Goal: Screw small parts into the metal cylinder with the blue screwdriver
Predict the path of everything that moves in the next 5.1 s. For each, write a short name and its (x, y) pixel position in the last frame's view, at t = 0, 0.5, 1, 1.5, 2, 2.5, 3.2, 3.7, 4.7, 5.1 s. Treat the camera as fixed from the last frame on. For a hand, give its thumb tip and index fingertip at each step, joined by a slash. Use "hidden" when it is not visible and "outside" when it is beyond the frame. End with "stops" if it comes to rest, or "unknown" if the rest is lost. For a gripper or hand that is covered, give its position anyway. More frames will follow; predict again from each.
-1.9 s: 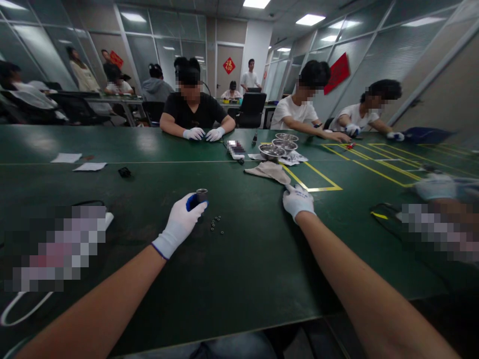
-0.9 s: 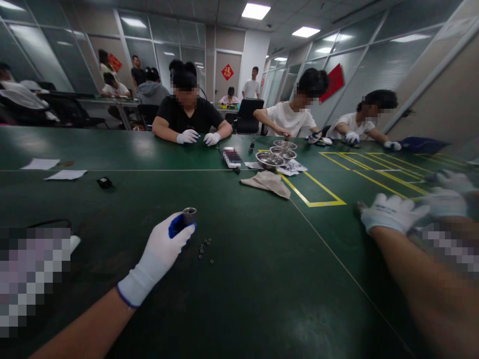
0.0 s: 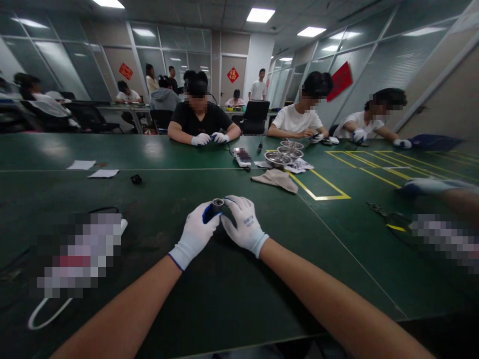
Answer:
metal cylinder with shaft: (218, 206) (222, 210) (224, 208) (207, 210) (207, 211) (210, 209) (216, 204) stops
metal cylinder with shaft: hidden (333, 184) (333, 184) (293, 193) (301, 193) (301, 194) (268, 206) (264, 207) (259, 205) (259, 205)
left hand: (218, 214)/(216, 202) (219, 219)/(222, 203) (220, 217)/(222, 201) (199, 213)/(209, 203) (194, 211)/(203, 204) (193, 209)/(200, 210) (217, 228)/(222, 221) (219, 232)/(225, 222) (229, 225)/(228, 222) (227, 217)/(230, 211)
right hand: (223, 217)/(221, 204) (220, 215)/(221, 204) (224, 216)/(223, 205) (285, 191)/(288, 185) (294, 192)/(300, 188) (297, 194)/(302, 187) (267, 208)/(259, 193) (261, 211)/(253, 194) (256, 211)/(254, 193) (257, 211)/(254, 196)

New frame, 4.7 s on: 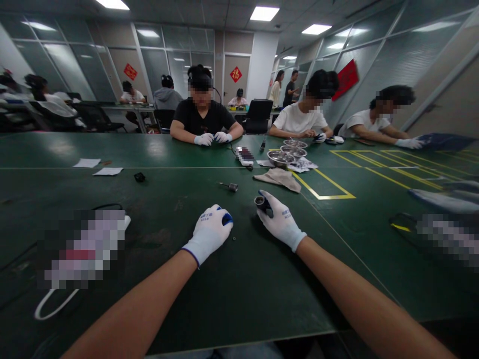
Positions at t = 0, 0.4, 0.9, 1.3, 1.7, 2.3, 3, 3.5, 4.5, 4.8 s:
metal cylinder with shaft: (261, 202) (262, 203) (261, 204) (247, 213) (242, 220) (240, 218) (251, 212) (251, 214) (246, 218) (245, 217)
left hand: (230, 223)/(230, 220) (229, 215)/(232, 209) (231, 217)/(235, 210) (227, 211)/(229, 205) (240, 222)/(242, 219) (238, 223)/(239, 222) (225, 217)/(225, 215) (227, 218)/(229, 217) (241, 217)/(240, 216) (243, 217)/(239, 217)
right hand: (258, 210)/(257, 191) (259, 210)/(256, 195) (258, 211)/(255, 195) (246, 222)/(240, 207) (236, 225)/(235, 219) (235, 226)/(232, 219) (248, 217)/(246, 209) (246, 219)/(244, 210) (239, 224)/(240, 213) (237, 225)/(238, 213)

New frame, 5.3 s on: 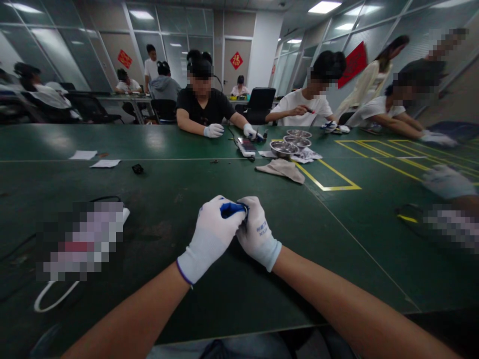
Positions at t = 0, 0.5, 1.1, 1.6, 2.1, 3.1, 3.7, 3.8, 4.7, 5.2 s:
left hand: (243, 213)/(240, 213) (242, 212)/(240, 208) (235, 206)/(232, 198) (229, 217)/(227, 217) (233, 205)/(237, 199) (242, 214)/(239, 215) (238, 214)/(236, 213) (238, 213)/(236, 212) (240, 213)/(236, 207) (232, 209)/(233, 201)
right hand: (238, 220)/(236, 204) (238, 217)/(232, 202) (239, 214)/(236, 202) (239, 207)/(245, 197) (239, 210)/(241, 204) (236, 220)/(235, 209) (237, 220)/(233, 208) (237, 220)/(232, 208) (234, 220)/(232, 209) (234, 215)/(236, 204)

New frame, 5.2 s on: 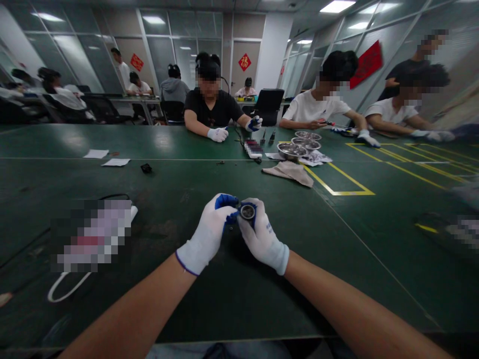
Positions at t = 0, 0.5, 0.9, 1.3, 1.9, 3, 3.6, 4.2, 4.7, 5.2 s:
metal cylinder with shaft: (248, 212) (268, 199) (265, 199) (274, 196) (270, 199) (263, 203) (262, 204) (260, 211) (263, 210) (256, 215)
black plastic cap: hidden (249, 212) (252, 210) (244, 212) (244, 215) (229, 201) (225, 200) (235, 210) (239, 207) (240, 205)
left hand: (237, 211)/(238, 202) (258, 221)/(255, 204) (256, 221)/(259, 203) (245, 220)/(249, 209) (247, 220)/(249, 222) (239, 205)/(235, 200) (235, 206)/(229, 189) (241, 215)/(241, 208) (243, 209)/(239, 213) (242, 201)/(242, 202)
right hand: (240, 216)/(242, 206) (257, 199)/(255, 194) (254, 209)/(252, 196) (278, 185)/(277, 185) (260, 196)/(262, 193) (253, 200)/(255, 199) (252, 199)/(254, 200) (243, 210)/(244, 210) (245, 208)/(246, 207) (237, 217)/(240, 209)

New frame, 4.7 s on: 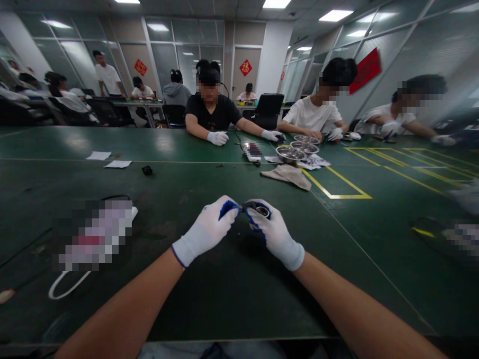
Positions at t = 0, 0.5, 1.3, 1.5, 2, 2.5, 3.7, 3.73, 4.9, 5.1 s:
metal cylinder with shaft: (260, 212) (254, 217) (255, 216) (255, 220) (256, 223) (269, 208) (253, 211) stops
black plastic cap: (237, 208) (237, 207) (201, 172) (203, 162) (211, 148) hidden hidden hidden hidden hidden
small round metal insert: hidden hidden hidden hidden hidden hidden (238, 221) (238, 221) (243, 214) (244, 213)
left hand: (241, 211)/(237, 215) (240, 203)/(240, 204) (205, 174)/(203, 177) (207, 162)/(206, 166) (223, 157)/(220, 158) (245, 183)/(246, 181) (232, 219)/(234, 209) (233, 221)/(235, 209) (232, 218)/(241, 204) (237, 223)/(245, 207)
right hand: (243, 210)/(244, 209) (234, 218)/(238, 211) (239, 213)/(241, 208) (237, 215)/(240, 211) (239, 219)/(240, 215) (256, 199)/(256, 202) (245, 213)/(242, 203) (245, 213)/(243, 202) (240, 218)/(237, 200) (242, 216)/(240, 201)

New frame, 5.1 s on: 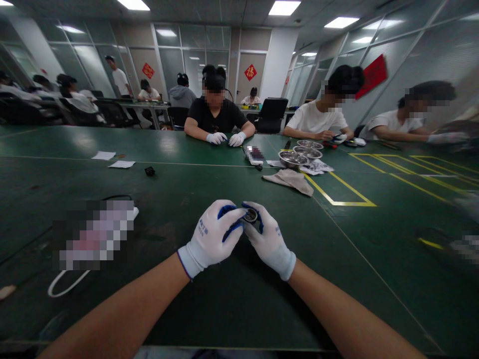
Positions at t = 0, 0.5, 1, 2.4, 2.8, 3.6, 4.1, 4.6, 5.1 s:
left hand: (237, 227)/(246, 211) (246, 233)/(251, 217) (246, 231)/(248, 221) (247, 231)/(248, 225) (245, 227)/(246, 220) (246, 230)/(250, 220) (247, 233)/(251, 224) stops
right hand: (242, 220)/(241, 204) (244, 222)/(239, 209) (244, 227)/(235, 214) (242, 227)/(237, 218) (242, 228)/(237, 216) (245, 227)/(239, 213) (244, 227)/(241, 220) (245, 226)/(243, 219) (243, 225)/(241, 215)

